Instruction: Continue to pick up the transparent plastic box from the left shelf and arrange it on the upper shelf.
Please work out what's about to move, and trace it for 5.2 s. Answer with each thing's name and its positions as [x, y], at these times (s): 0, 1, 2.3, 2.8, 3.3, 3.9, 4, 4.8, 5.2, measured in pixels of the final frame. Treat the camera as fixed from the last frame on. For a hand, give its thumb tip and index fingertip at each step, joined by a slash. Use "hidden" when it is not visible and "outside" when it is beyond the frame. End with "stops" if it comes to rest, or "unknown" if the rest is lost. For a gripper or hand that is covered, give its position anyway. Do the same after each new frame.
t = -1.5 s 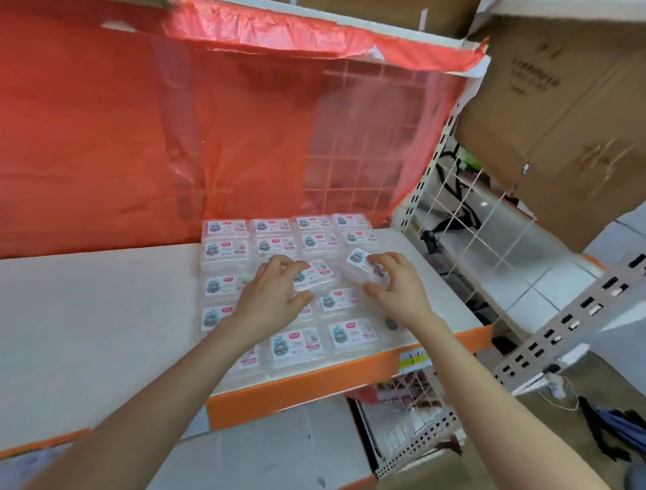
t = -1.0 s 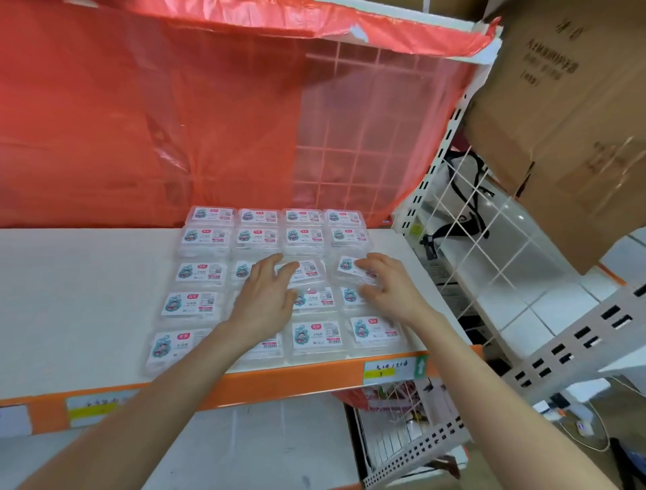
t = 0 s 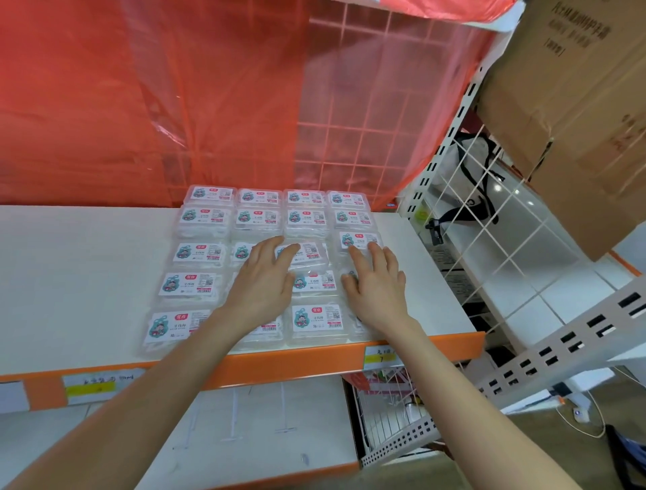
clear plastic box with blue-figure label: [303, 253] [306, 245] [311, 241] [311, 241] hidden hidden hidden hidden hidden
left hand: [289, 269]/[293, 238] [316, 280]/[309, 244] [211, 271]/[201, 248] outside outside outside outside outside outside
right hand: [347, 271]/[353, 241] [346, 271]/[353, 240] [248, 268]/[251, 235] outside/[5, 282] outside outside outside outside outside

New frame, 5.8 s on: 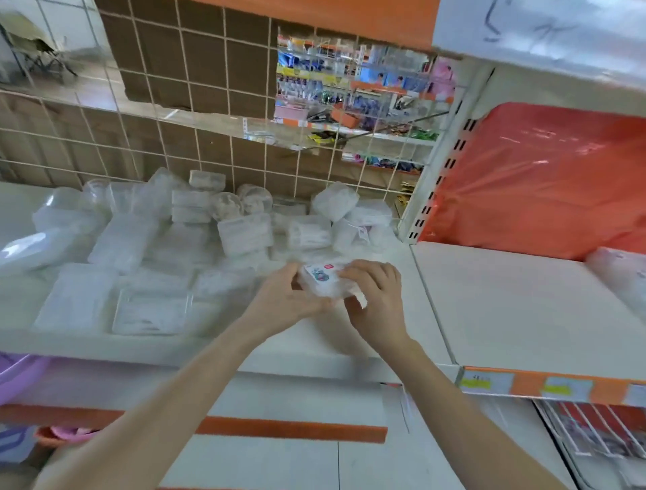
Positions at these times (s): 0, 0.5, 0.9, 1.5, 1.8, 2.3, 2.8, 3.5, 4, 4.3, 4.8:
clear plastic box with blue-figure label: [326, 279] [320, 287] [299, 294] [303, 291] [300, 291] [302, 291] [304, 291] [306, 305] [379, 317] [530, 378] outside
clear plastic box with green-figure label: [245, 234] [245, 234] [245, 234] [262, 234] [276, 254] [281, 267] [350, 287] [383, 310] [436, 315] [563, 378] outside
left hand: [338, 305]/[319, 279] [318, 324]/[312, 272] [276, 300]/[265, 255] [243, 239]/[246, 214] [243, 248]/[262, 235] [268, 299]/[263, 232] [311, 309]/[310, 259] [303, 316]/[310, 279] [375, 332]/[370, 293] [538, 403]/[490, 344] outside/[643, 399]
right hand: [351, 288]/[340, 265] [325, 312]/[327, 255] [303, 315]/[305, 274] [305, 303]/[310, 277] [303, 257]/[300, 235] [292, 293]/[291, 244] [341, 304]/[351, 267] [376, 325]/[389, 303] [434, 337]/[441, 307] [573, 408]/[564, 378] outside

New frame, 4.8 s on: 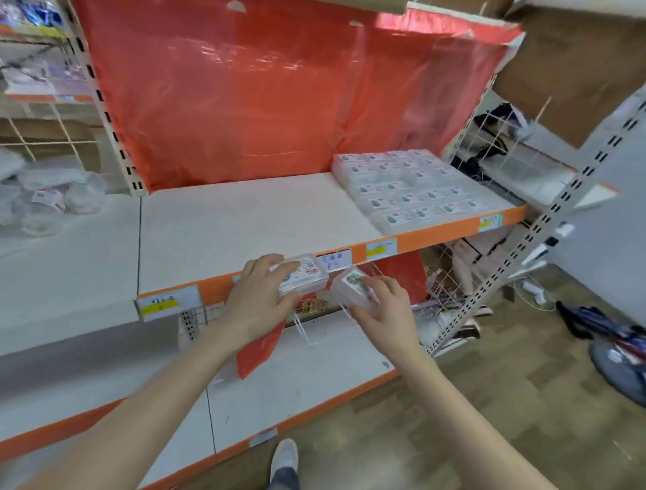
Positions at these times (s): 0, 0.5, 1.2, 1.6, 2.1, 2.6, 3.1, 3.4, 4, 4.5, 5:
clear plastic box with blue-figure label: [300, 276] [367, 212] [381, 199] [383, 197] [382, 198] [380, 198] [377, 198] [369, 188] stops
clear plastic box with green-figure label: [356, 288] [413, 215] [426, 173] [420, 172] [411, 176] [409, 172] [409, 170] [412, 169] [412, 169] stops
left hand: [301, 291]/[295, 264] [369, 219]/[363, 204] [388, 203]/[381, 190] [395, 197]/[381, 189] [395, 193]/[381, 189] [393, 192]/[382, 192] [393, 196]/[380, 191] [385, 189]/[373, 182] [388, 201]/[374, 196] [392, 196]/[377, 181] [391, 184]/[363, 175]
right hand: [351, 305]/[357, 282] [408, 232]/[412, 220] [418, 188]/[417, 181] [418, 184]/[407, 179] [409, 196]/[396, 188] [411, 192]/[399, 184] [412, 185]/[399, 182] [411, 187]/[399, 183] [409, 187]/[397, 185] [407, 183]/[397, 183] [398, 179]/[381, 180]

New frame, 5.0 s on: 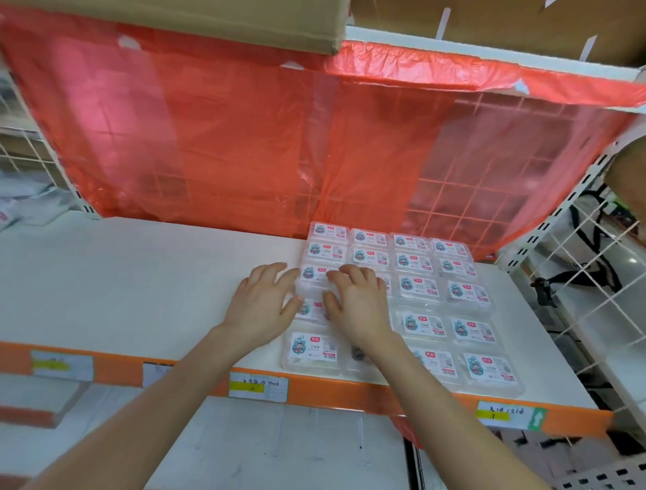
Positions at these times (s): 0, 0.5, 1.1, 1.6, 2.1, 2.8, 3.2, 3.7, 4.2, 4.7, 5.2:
left hand: [303, 294]/[297, 264] [157, 327]/[156, 312] outside outside outside outside outside outside outside outside outside
right hand: [325, 288]/[328, 277] [189, 311]/[204, 291] outside outside outside outside outside outside outside outside outside

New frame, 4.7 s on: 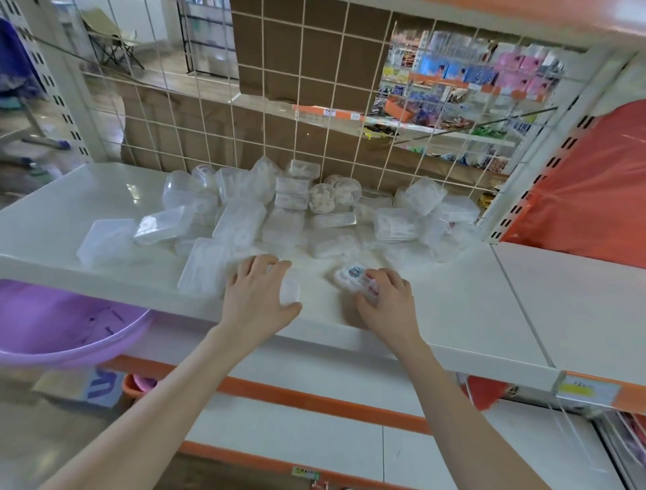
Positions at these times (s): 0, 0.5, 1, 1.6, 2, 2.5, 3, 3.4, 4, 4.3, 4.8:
clear plastic box with blue-figure label: [358, 281] [347, 277] [354, 271] hidden hidden hidden [366, 288] [365, 289] [583, 358] outside outside
clear plastic box with blue-figure label: [277, 288] [311, 255] [330, 249] [362, 284] [360, 262] [390, 294] [433, 302] [430, 301] outside outside outside
left hand: [299, 296]/[289, 252] [303, 248]/[325, 244] [333, 261]/[338, 250] [363, 307]/[351, 248] [352, 265]/[365, 260] [373, 269]/[376, 262] [362, 296]/[381, 266] [363, 303]/[367, 267] [583, 376]/[567, 328] outside outside
right hand: [359, 293]/[366, 276] [320, 287]/[328, 248] [328, 276]/[344, 234] [371, 307]/[370, 264] [372, 293]/[384, 263] [388, 316]/[393, 278] [427, 314]/[435, 297] [432, 319]/[434, 296] outside outside outside

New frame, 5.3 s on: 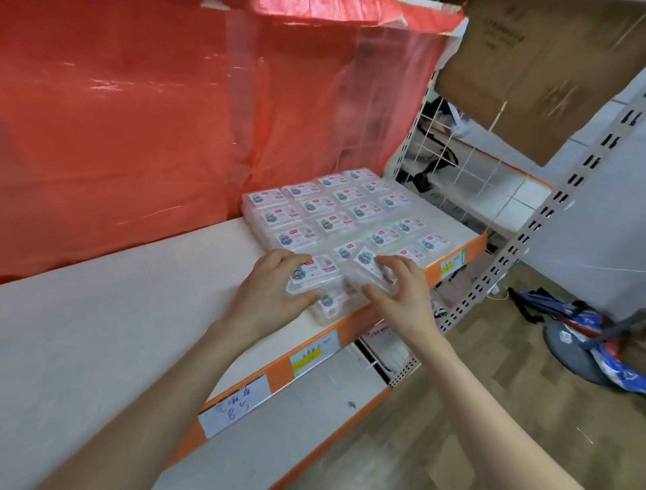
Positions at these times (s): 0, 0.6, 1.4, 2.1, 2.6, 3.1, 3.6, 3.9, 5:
clear plastic box with blue-figure label: [313, 274] [388, 238] [383, 238] [384, 239] [384, 238] [384, 238] [386, 238] [388, 232] [397, 228]
clear plastic box with blue-figure label: [371, 269] [424, 225] [410, 224] [411, 219] stops
left hand: [323, 293]/[312, 257] [396, 249]/[381, 220] [390, 253]/[375, 235] [389, 252]/[373, 233] [390, 252]/[374, 232] [391, 251]/[374, 232] [393, 250]/[376, 232] [389, 244]/[381, 221] [409, 251]/[389, 224]
right hand: [363, 286]/[371, 260] [422, 238]/[421, 220] [423, 237]/[410, 223] [424, 232]/[412, 222] [432, 227]/[414, 219] [426, 228]/[413, 219] stops

